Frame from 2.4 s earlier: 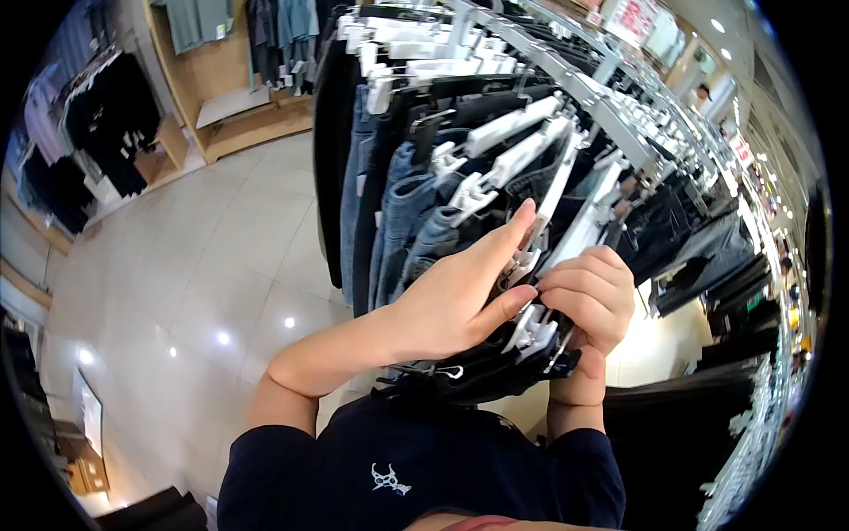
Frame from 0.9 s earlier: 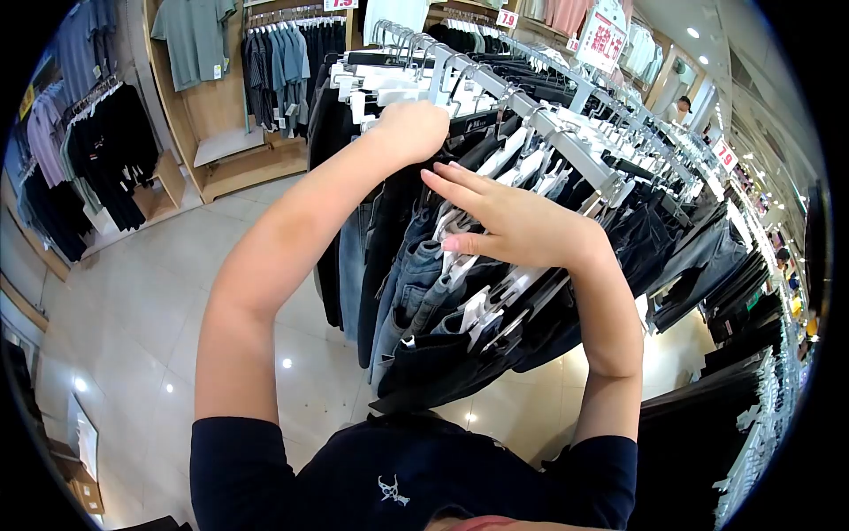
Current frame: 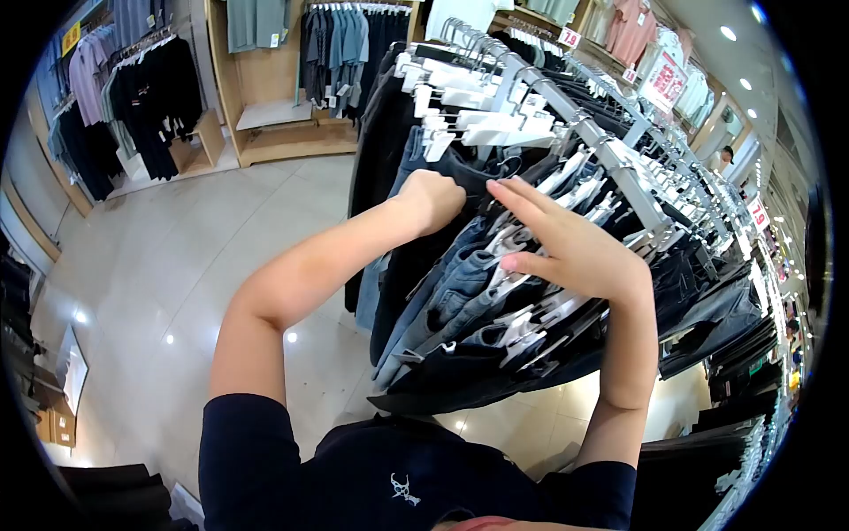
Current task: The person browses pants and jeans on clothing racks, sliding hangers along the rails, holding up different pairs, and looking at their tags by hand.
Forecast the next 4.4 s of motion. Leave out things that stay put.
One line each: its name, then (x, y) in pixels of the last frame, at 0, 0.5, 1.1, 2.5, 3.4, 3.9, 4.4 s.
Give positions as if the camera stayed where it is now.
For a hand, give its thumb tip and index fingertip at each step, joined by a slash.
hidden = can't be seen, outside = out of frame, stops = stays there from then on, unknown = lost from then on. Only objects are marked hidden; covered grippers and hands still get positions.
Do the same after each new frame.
dark blue jeans on black clip hanger: (431, 239) (312, 305) outside (680, 420) (712, 400) (702, 393) (699, 395)
dark blue jeans with white pocket logo: hidden hidden hidden (639, 304) (639, 304) (639, 304) (656, 310)
left hand: (450, 209)/(445, 203) (277, 259)/(273, 241) unknown
right hand: (508, 262)/(502, 187) (524, 228)/(524, 165) outside/(454, 439) (723, 388)/(720, 393) (750, 386)/(746, 393) (732, 383)/(733, 381) (716, 377)/(723, 373)

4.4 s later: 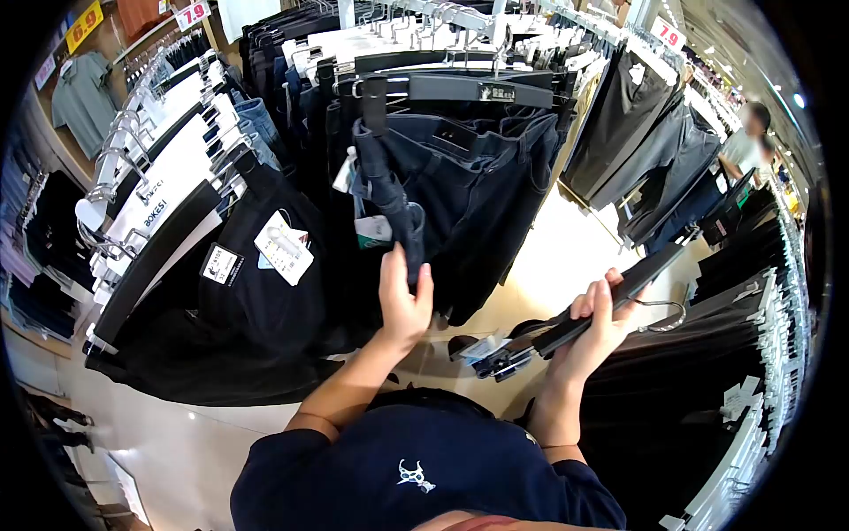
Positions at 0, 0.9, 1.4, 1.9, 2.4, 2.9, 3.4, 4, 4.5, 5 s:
dark blue jeans on black clip hanger: (577, 325) (521, 314) (550, 338) (550, 350) (505, 277) (567, 232) (588, 221) (519, 275) (528, 300) (533, 314)
left hand: (426, 265)/(405, 238) (361, 199)/(368, 206) (373, 200)/(362, 183) (360, 205)/(356, 182) (452, 246)/(469, 207) (537, 170)/(514, 147) (521, 154)/(504, 129) (401, 211)/(388, 235) (429, 355)/(403, 342) (528, 280)/(522, 264)
right hand: (605, 282)/(628, 267) (608, 278)/(618, 262) (641, 295)/(647, 283) (659, 305)/(654, 285) (549, 211)/(636, 208) (642, 218)/(687, 214) (648, 191)/(642, 185) (604, 171)/(595, 170) (584, 263)/(580, 255) (559, 293)/(562, 283)

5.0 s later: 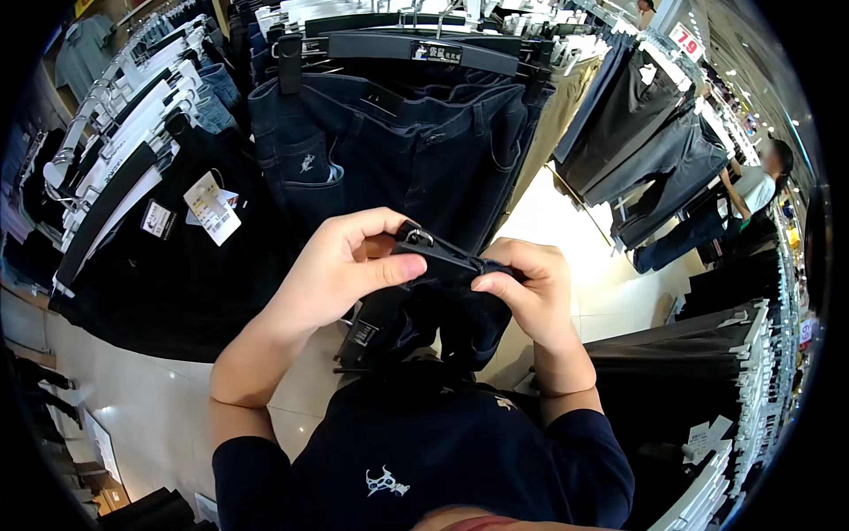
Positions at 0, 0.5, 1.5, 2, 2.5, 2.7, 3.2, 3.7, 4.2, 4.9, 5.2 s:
dark blue jeans on black clip hanger: (431, 305) (447, 301) (525, 296) (544, 302) (536, 268) (521, 249) (453, 231) (427, 176) (426, 172) (438, 236) (476, 265)
left hand: (421, 263)/(425, 244) (452, 253)/(456, 239) (339, 292)/(307, 272) (417, 247)/(423, 234) (467, 190)/(467, 171) (473, 165)/(474, 152) (402, 152)/(389, 148) (304, 50)/(295, 50) (306, 54)/(278, 58) (321, 246)/(325, 196) (382, 98)/(385, 68)
right hand: (470, 286)/(479, 274) (497, 253)/(518, 252) (674, 200)/(673, 206) (718, 251)/(709, 255) (670, 252)/(662, 254) (667, 240)/(671, 236) (565, 186)/(586, 157) (515, 67)/(535, 38) (506, 65)/(524, 42) (566, 195)/(613, 177) (572, 238)/(613, 224)

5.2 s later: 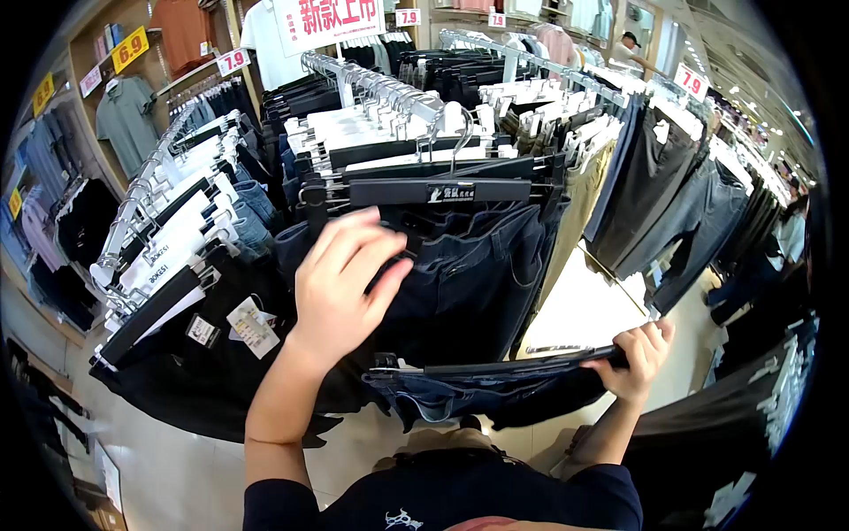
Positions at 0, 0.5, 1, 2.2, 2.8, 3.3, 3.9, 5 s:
dark blue jeans on black clip hanger: (491, 392) (577, 327) (575, 290) (527, 342) (456, 368) (441, 358) (496, 347) (356, 476)
dark blue jeans with white pocket logo: (444, 285) (471, 269) (462, 259) (425, 275) stops
left hand: (398, 264)/(399, 240) (416, 205)/(427, 170) (407, 192)/(423, 154) (385, 278)/(390, 257) (360, 400)/(336, 388) (319, 371)/(310, 352) (396, 327)/(395, 305) (264, 451)/(257, 433)
right hand: (580, 361)/(621, 342) (632, 290)/(653, 274) (621, 261)/(640, 245) (590, 292)/(614, 262) (505, 317)/(523, 282) (490, 321)/(498, 302) (533, 349)/(534, 359) (367, 459)/(384, 474)

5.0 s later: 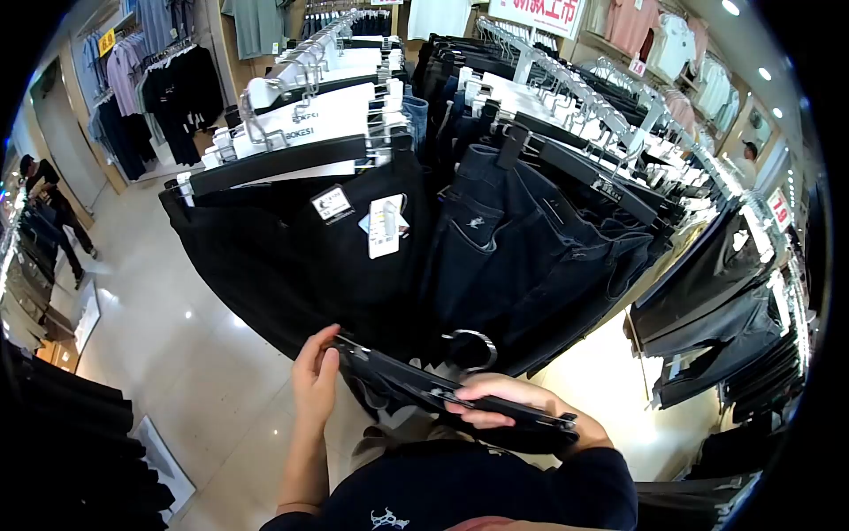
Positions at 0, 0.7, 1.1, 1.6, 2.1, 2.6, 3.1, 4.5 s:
dark blue jeans on black clip hanger: (431, 405) (517, 386) (512, 362) (524, 364) (536, 371) (538, 369) (527, 321) (319, 385)
dark blue jeans with white pocket logo: (531, 265) (544, 260) (565, 264) (548, 262) (532, 270) (535, 268) (544, 250) (544, 250)
left hand: (335, 350)/(335, 329) (482, 246)/(461, 215) (488, 282)/(491, 263) (476, 255)/(468, 242) (475, 234)/(465, 218) (462, 230)/(455, 218) (444, 321)/(448, 287) (269, 371)/(234, 364)
right hand: (457, 390)/(463, 411) (622, 400)/(599, 399) (588, 340)/(574, 336) (620, 347)/(610, 345) (625, 355)/(604, 365) (607, 347)/(598, 342) (462, 297)/(471, 284) (407, 388)/(411, 373)

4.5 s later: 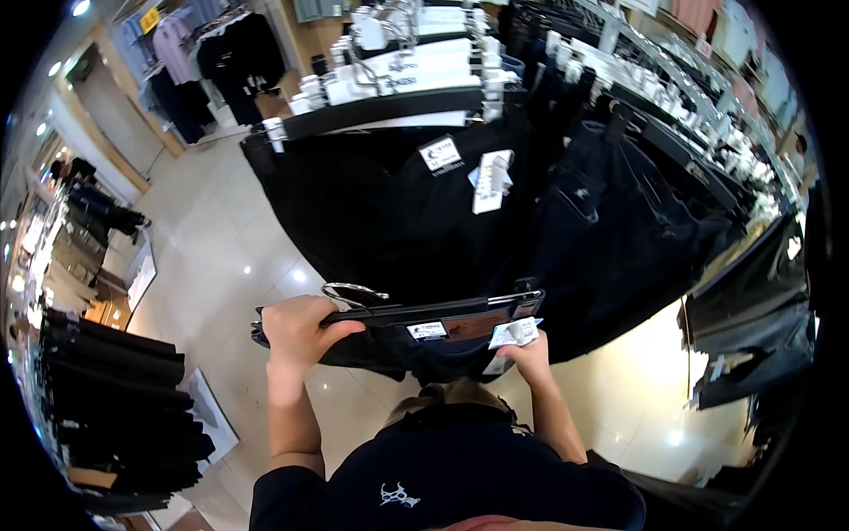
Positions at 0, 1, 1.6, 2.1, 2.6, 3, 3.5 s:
dark blue jeans on black clip hanger: (411, 342) (419, 192) (378, 221) (214, 255) (194, 192) (239, 122) (304, 73)
left hand: (367, 327)/(325, 319) (363, 105)/(328, 114) (290, 185)/(249, 182) (157, 237)/(142, 245) (182, 167)/(164, 176) (241, 85)/(222, 92) (348, 26)/(325, 30)
right hand: (494, 350)/(499, 335) (507, 205)/(513, 182) (548, 206)/(501, 200) (359, 110)/(340, 97) (481, 58)/(475, 36) (430, 22)/(441, 27) (421, 54)/(430, 46)

